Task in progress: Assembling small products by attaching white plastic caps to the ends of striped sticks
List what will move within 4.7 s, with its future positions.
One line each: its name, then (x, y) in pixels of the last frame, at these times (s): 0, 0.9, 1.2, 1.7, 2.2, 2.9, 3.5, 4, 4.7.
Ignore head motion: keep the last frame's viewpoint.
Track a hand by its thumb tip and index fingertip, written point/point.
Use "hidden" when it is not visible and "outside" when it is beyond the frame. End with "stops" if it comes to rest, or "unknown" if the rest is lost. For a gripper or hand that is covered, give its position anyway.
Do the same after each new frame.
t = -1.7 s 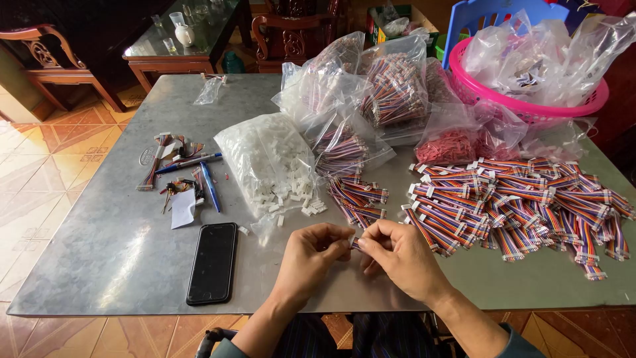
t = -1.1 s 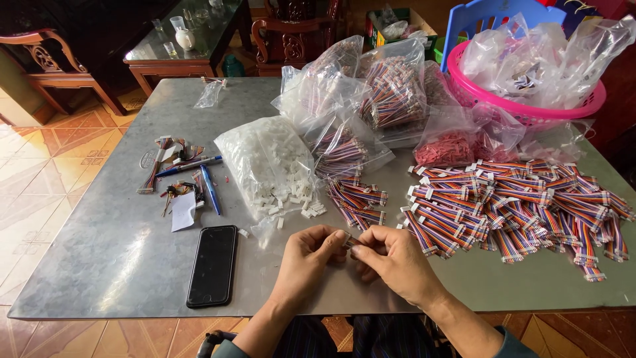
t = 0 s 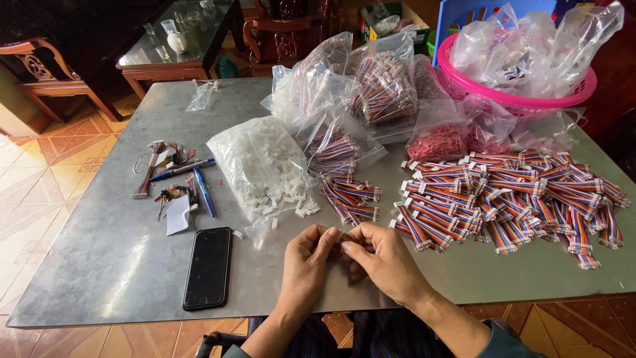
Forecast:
striped ribbon cable: (353, 242) (396, 219) (410, 212) stops
striped ribbon cable: hidden (370, 213) (355, 218) (353, 229) (357, 242) (352, 260) (344, 246) (359, 238) (358, 231)
white plastic connector cap: (343, 236) (376, 217) (386, 211) stops
white plastic connector cap: hidden hidden hidden hidden hidden (272, 223) (272, 223) (268, 224) (340, 232)
left hand: (335, 230)/(335, 248) (342, 237)/(343, 230) (353, 241)/(354, 244) (352, 251)/(353, 255) (357, 258)/(357, 264) (347, 239)/(342, 244) (335, 232)/(333, 243) (281, 222)/(274, 224) (337, 233)/(336, 231)
right hand: (341, 243)/(344, 254) (367, 221)/(362, 216) (350, 235)/(352, 239) (345, 239)/(344, 241) (350, 235)/(351, 240) (342, 247)/(339, 255) (338, 240)/(335, 249) (352, 233)/(351, 244) (352, 230)/(351, 238)

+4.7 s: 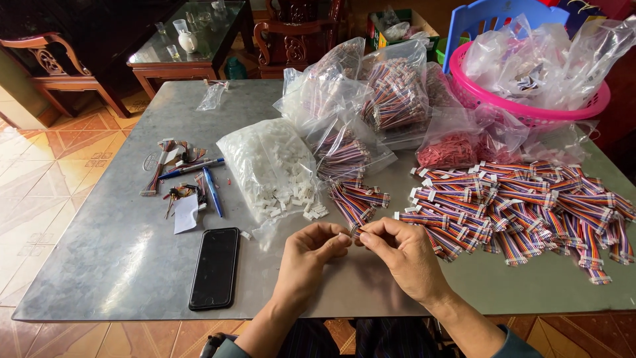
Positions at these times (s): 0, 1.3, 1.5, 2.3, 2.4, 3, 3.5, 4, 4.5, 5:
striped ribbon cable: (368, 236) (364, 239) (366, 241) (363, 247) (363, 247) (365, 243) (363, 242) (361, 244) (420, 213) hidden
white plastic connector cap: (350, 237) (349, 237) (352, 239) (352, 245) (352, 245) (351, 240) (351, 239) (353, 238) (411, 208) hidden
left hand: (346, 237)/(345, 236) (345, 233)/(352, 229) (348, 235)/(355, 230) (347, 247)/(355, 236) (348, 246)/(356, 236) (345, 241)/(352, 230) (346, 234)/(347, 249) (346, 233)/(343, 252) (342, 230)/(344, 227) (346, 237)/(350, 238)
right hand: (362, 235)/(360, 243) (359, 240)/(363, 254) (361, 242)/(362, 257) (359, 244)/(361, 259) (358, 245)/(362, 258) (356, 245)/(358, 255) (354, 242)/(355, 252) (350, 248)/(352, 258) (406, 214)/(413, 206) (363, 208)/(358, 199)

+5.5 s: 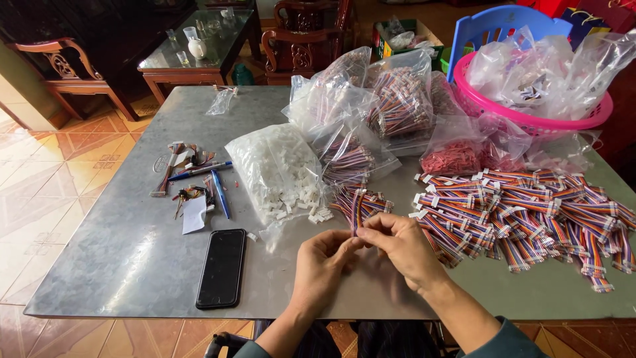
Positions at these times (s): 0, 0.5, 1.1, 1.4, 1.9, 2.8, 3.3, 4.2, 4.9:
striped ribbon cable: (357, 214) (363, 230) (372, 258) (366, 269) (361, 255) (375, 243) (374, 244) (367, 236) (367, 238)
white plastic connector cap: hidden hidden hidden hidden hidden hidden (312, 237) (350, 233) (353, 235)
left hand: (360, 239)/(362, 240) (362, 253)/(365, 260) (369, 260)/(368, 259) (357, 244)/(357, 249) (357, 244)/(352, 252) (325, 243)/(316, 234) (313, 244)/(319, 240) (345, 229)/(350, 226) (349, 232)/(352, 228)
right hand: (358, 231)/(358, 239) (356, 247)/(355, 253) (362, 245)/(363, 250) (352, 255)/(347, 258) (354, 254)/(358, 266) (368, 237)/(368, 248) (366, 239)/(366, 250) (366, 240)/(365, 246) (364, 241)/(363, 246)

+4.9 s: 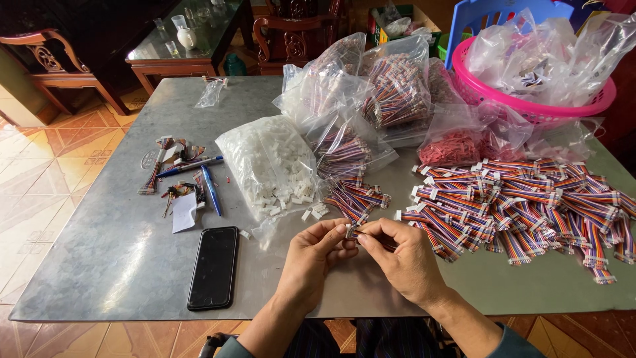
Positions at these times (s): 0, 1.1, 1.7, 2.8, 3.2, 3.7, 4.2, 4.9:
left hand: (344, 228)/(348, 224) (349, 241)/(353, 233) (348, 238)/(353, 231) (347, 229)/(352, 239) (348, 232)/(350, 245) (344, 231)/(345, 249) (346, 235)/(354, 247) (348, 230)/(357, 225)
right hand: (360, 237)/(358, 243) (362, 242)/(367, 255) (360, 245)/(361, 256) (355, 239)/(355, 246) (355, 239)/(353, 250) (351, 243)/(354, 252) (358, 240)/(357, 248) (359, 224)/(359, 218)

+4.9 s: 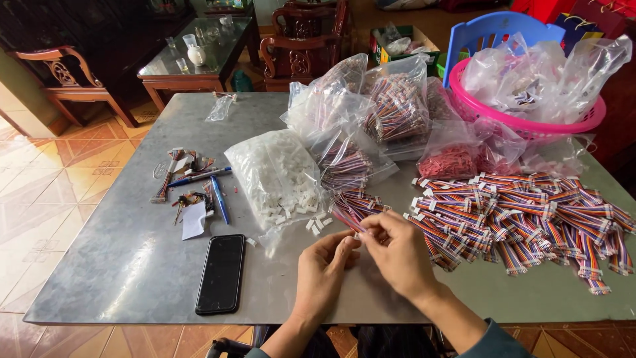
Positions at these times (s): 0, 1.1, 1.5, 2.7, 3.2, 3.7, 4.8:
striped ribbon cable: (350, 222) (365, 236) (365, 238) (365, 270) (368, 273) (359, 254) (375, 244)
left hand: (351, 239)/(359, 235) (363, 260)/(368, 264) (360, 259)/(371, 259) (360, 250)/(353, 252) (364, 252)/(356, 254) (349, 243)/(343, 258) (318, 237)/(308, 240)
right hand: (361, 233)/(361, 228) (356, 253)/(356, 252) (359, 246)/(356, 250) (354, 256)/(353, 265) (353, 260)/(354, 269) (353, 252)/(347, 258) (367, 239)/(369, 252)

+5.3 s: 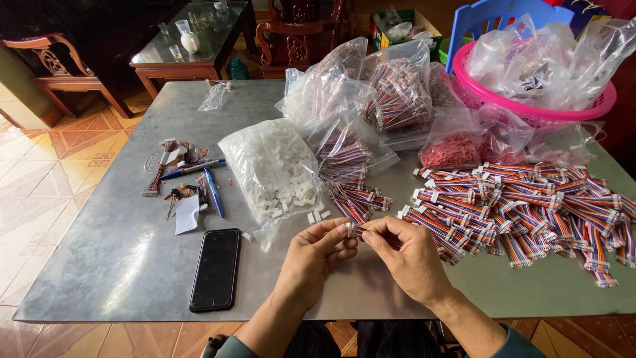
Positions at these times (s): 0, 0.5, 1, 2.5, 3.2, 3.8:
left hand: (344, 228)/(349, 222) (346, 229)/(350, 224) (346, 231)/(351, 226) (351, 234)/(355, 229) (350, 243)/(357, 234) (352, 240)/(358, 232)
right hand: (365, 235)/(363, 240) (363, 238)/(361, 243) (364, 237)/(364, 245) (364, 241)/(370, 256) stops

